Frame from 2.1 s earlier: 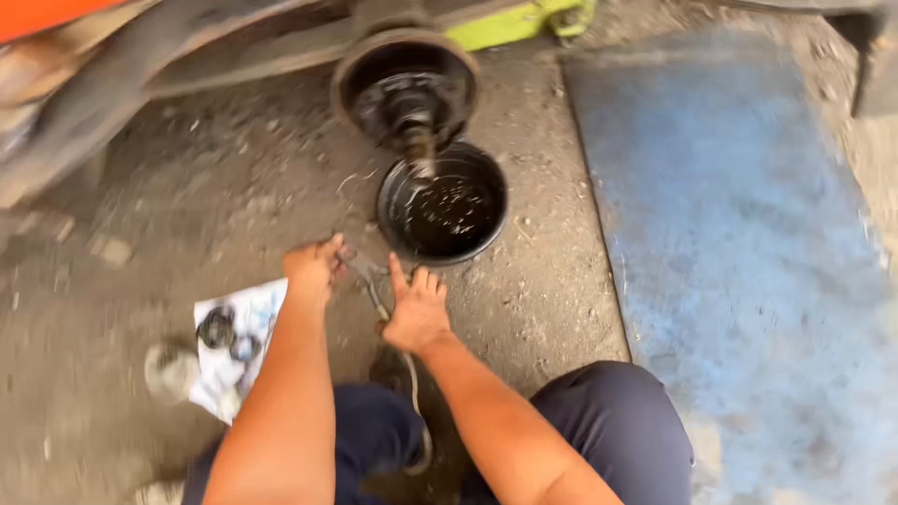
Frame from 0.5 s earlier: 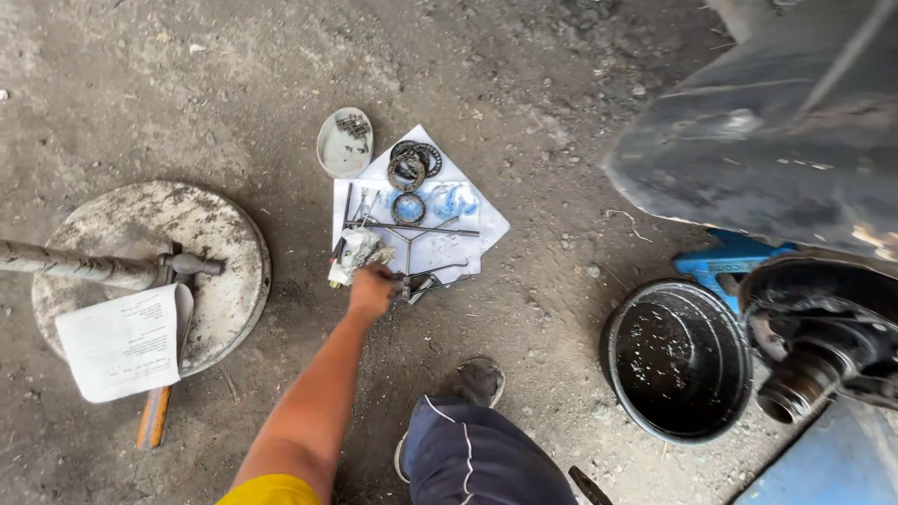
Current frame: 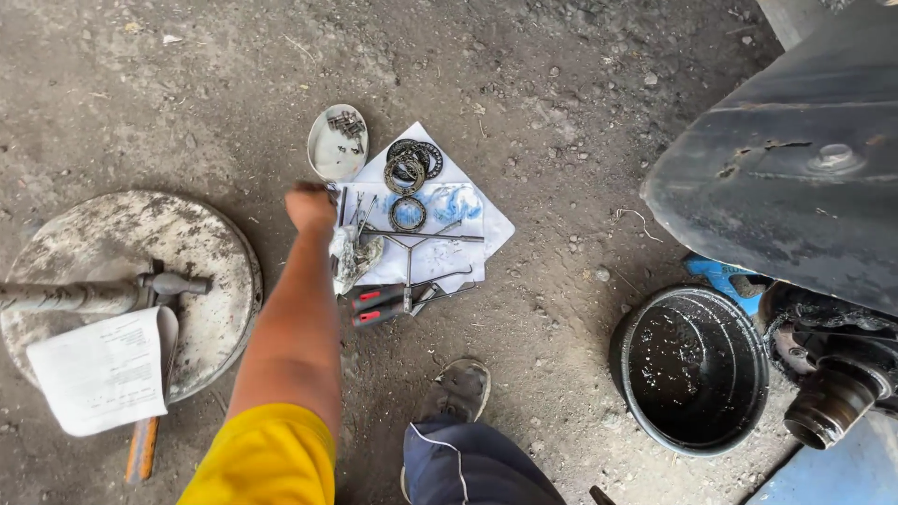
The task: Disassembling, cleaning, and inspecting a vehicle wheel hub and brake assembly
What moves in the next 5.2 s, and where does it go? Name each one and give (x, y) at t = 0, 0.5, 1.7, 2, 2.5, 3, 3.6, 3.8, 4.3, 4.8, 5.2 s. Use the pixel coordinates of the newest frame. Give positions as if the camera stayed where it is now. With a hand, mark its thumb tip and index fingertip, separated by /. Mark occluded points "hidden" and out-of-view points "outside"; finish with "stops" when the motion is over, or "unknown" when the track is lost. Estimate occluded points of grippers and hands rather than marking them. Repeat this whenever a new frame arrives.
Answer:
yellow-handled pliers: hidden (616, 474) (395, 373) (385, 399) (379, 401) (375, 399) (378, 398) (382, 392) (590, 400) outside (518, 352)
left hand: (326, 190)/(328, 190) (383, 301)/(393, 299) (422, 365)/(405, 380) (411, 375)/(396, 396) (403, 379)/(392, 398) (398, 376)/(390, 391) (401, 376)/(390, 390) (403, 371)/(398, 383) (609, 375)/(580, 374) outside (536, 351)/(533, 350)

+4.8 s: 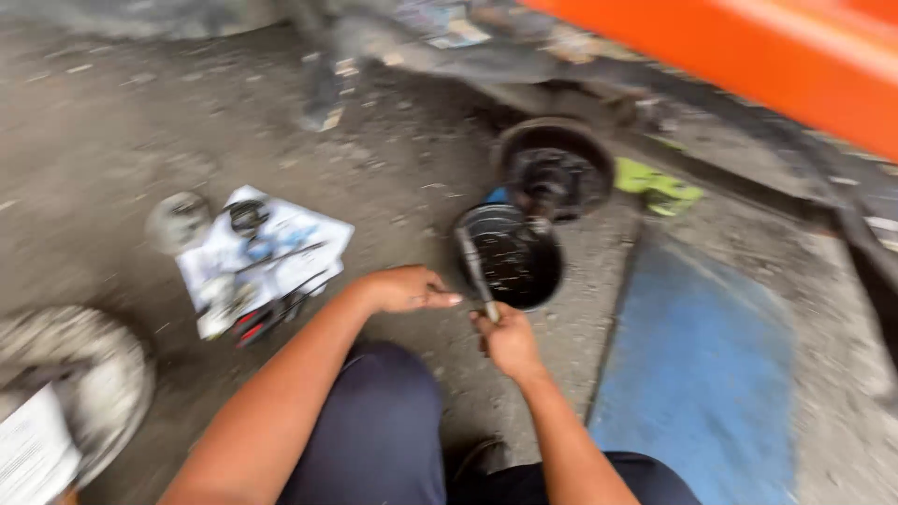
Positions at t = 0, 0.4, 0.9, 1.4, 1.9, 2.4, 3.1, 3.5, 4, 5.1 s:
yellow-handled pliers: (480, 281) (339, 285) (277, 272) (275, 284) stops
yellow-handled screwdriver: hidden hidden hidden hidden hidden (208, 261) (552, 294) (629, 281) (619, 237) hidden
left hand: (464, 301)/(446, 296) (354, 281)/(356, 284) (286, 286)/(263, 292) (214, 294)/(219, 297) (219, 297)/(215, 300) (187, 259)/(195, 265) (413, 274)/(415, 277) (492, 324)/(481, 304) (467, 293)/(451, 299) (518, 198)/(509, 205)
right hand: (472, 317)/(473, 324) (380, 321)/(381, 291) (429, 380)/(432, 371) (419, 375)/(423, 369) (393, 356)/(395, 350) (357, 329)/(359, 316) (564, 311)/(561, 306) (637, 294)/(637, 289) (632, 248)/(626, 240) (643, 237)/(643, 239)

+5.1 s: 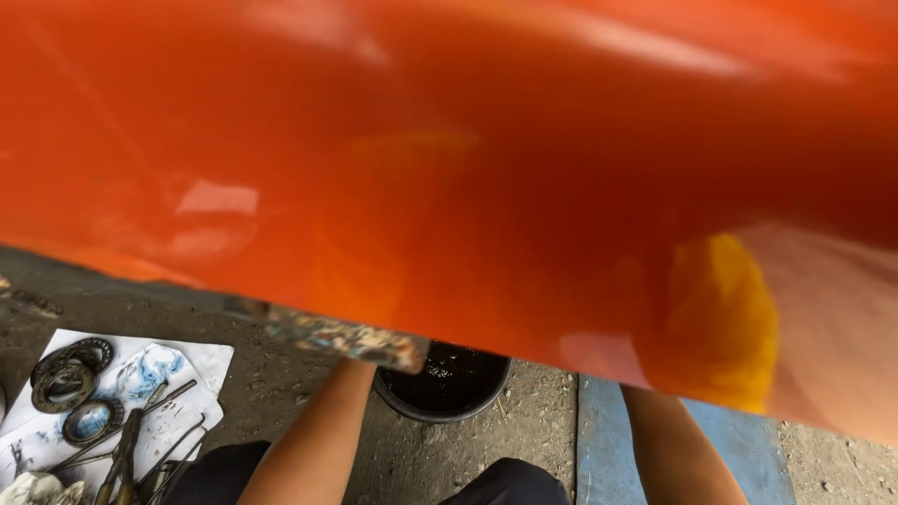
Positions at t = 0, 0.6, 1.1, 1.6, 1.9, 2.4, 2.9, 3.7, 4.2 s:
yellow-handled screwdriver: hidden (550, 327) (544, 335) (542, 325) (539, 332) (533, 338) (548, 324) (531, 339) (547, 340)
left hand: (434, 309)/(425, 316) (420, 305)/(412, 302) (433, 330)/(432, 306) (431, 340)/(431, 319) (421, 341)/(425, 321) (418, 332)/(431, 313) (421, 329)/(429, 321) (433, 323)/(434, 329) (433, 332)/(442, 321)
right hand: (592, 327)/(592, 326) (556, 335)/(563, 334) (548, 343)/(550, 350) (554, 341)/(554, 345) (544, 337)/(549, 345) (535, 347)/(539, 361) (548, 325)/(559, 335) (532, 359)/(543, 374) (560, 358)/(563, 366)

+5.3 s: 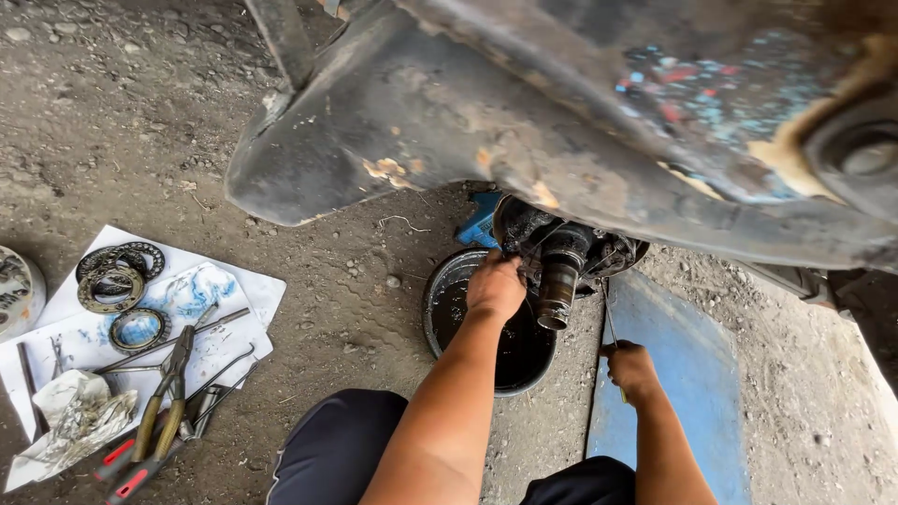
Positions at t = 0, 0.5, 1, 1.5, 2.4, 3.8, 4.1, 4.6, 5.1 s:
yellow-handled screwdriver: (613, 337) (610, 347) (603, 350) (608, 349) (619, 344) (602, 319) (590, 314) (589, 322) (586, 329)
right hand: (602, 361)/(598, 360) (604, 370)/(594, 364) (600, 372)/(591, 370) (603, 370)/(590, 369) (612, 366)/(605, 365) (603, 319)/(597, 318) (596, 323)/(592, 318) (591, 329)/(588, 326) (588, 333)/(584, 331)

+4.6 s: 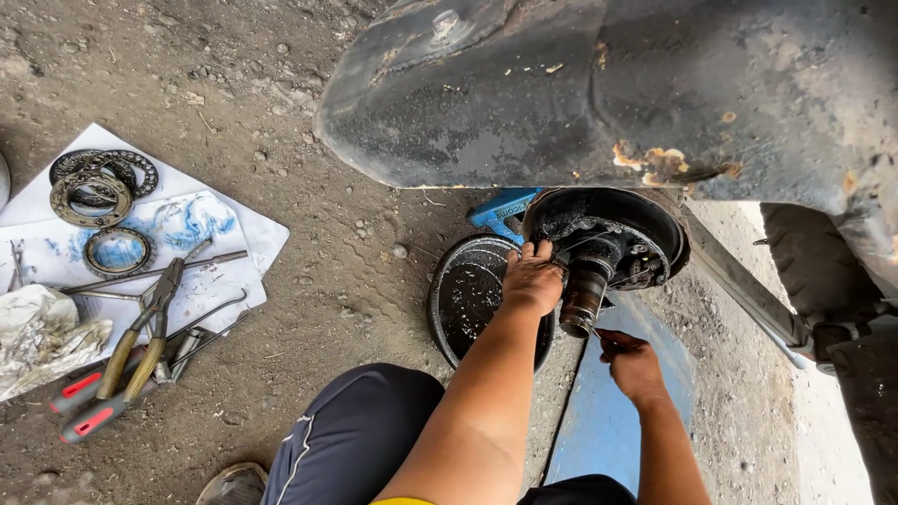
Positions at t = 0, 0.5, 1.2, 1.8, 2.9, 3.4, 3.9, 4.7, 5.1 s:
yellow-handled screwdriver: (600, 335) (598, 342) (602, 339) (595, 338) (643, 415) (619, 387) (601, 365) (634, 353) (629, 347)
crumpled dirty white rag: (48, 338) (48, 338) (48, 338) (48, 338) (48, 338) (48, 338) outside (50, 412) hidden
left hand: (556, 273)/(558, 279) (553, 273)/(558, 280) (556, 271)/(557, 276) (551, 276)/(551, 279) (457, 225)/(461, 220) (100, 302)/(89, 305) outside (535, 266)/(499, 232) (531, 259)/(520, 252)
right hand: (603, 344)/(597, 339) (601, 347)/(594, 344) (606, 348)/(599, 336) (597, 343)/(590, 333) (623, 389)/(617, 396) unknown

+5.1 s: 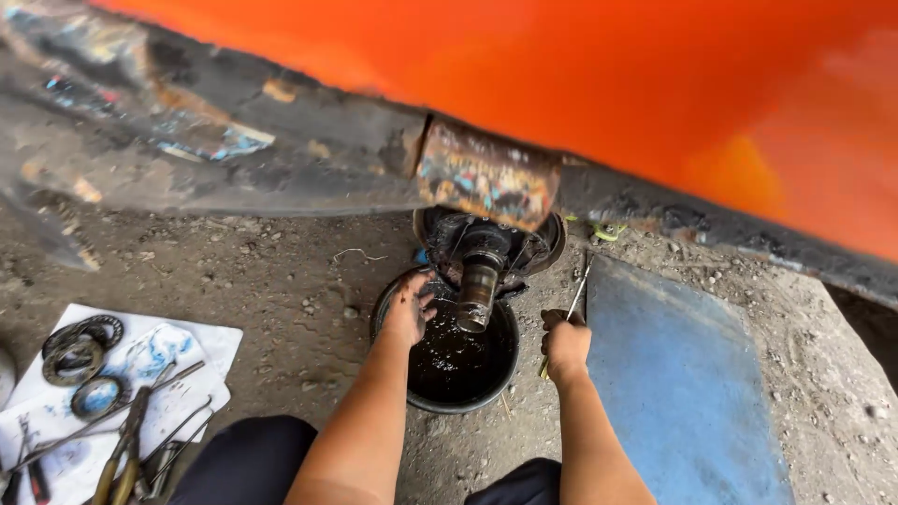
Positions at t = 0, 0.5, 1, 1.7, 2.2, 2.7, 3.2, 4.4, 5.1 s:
yellow-handled screwdriver: (567, 317) (561, 304) (554, 290) (556, 290) (531, 292) (469, 274) (438, 259) (421, 262) (427, 273)
left hand: (429, 270)/(430, 268) (448, 280)/(445, 278) (457, 275)/(446, 276) (465, 279)/(452, 274) (463, 287)/(441, 280) (461, 290)/(444, 278) (461, 290)/(444, 278) (452, 286)/(441, 267) (448, 290)/(439, 280)
right hand: (546, 313)/(547, 317) (542, 309)/(542, 306) (530, 300)/(536, 295) (533, 296)/(539, 290) (514, 294)/(515, 288) (480, 276)/(476, 264) (457, 274)/(459, 272) (443, 277)/(452, 278) (448, 276)/(456, 275)

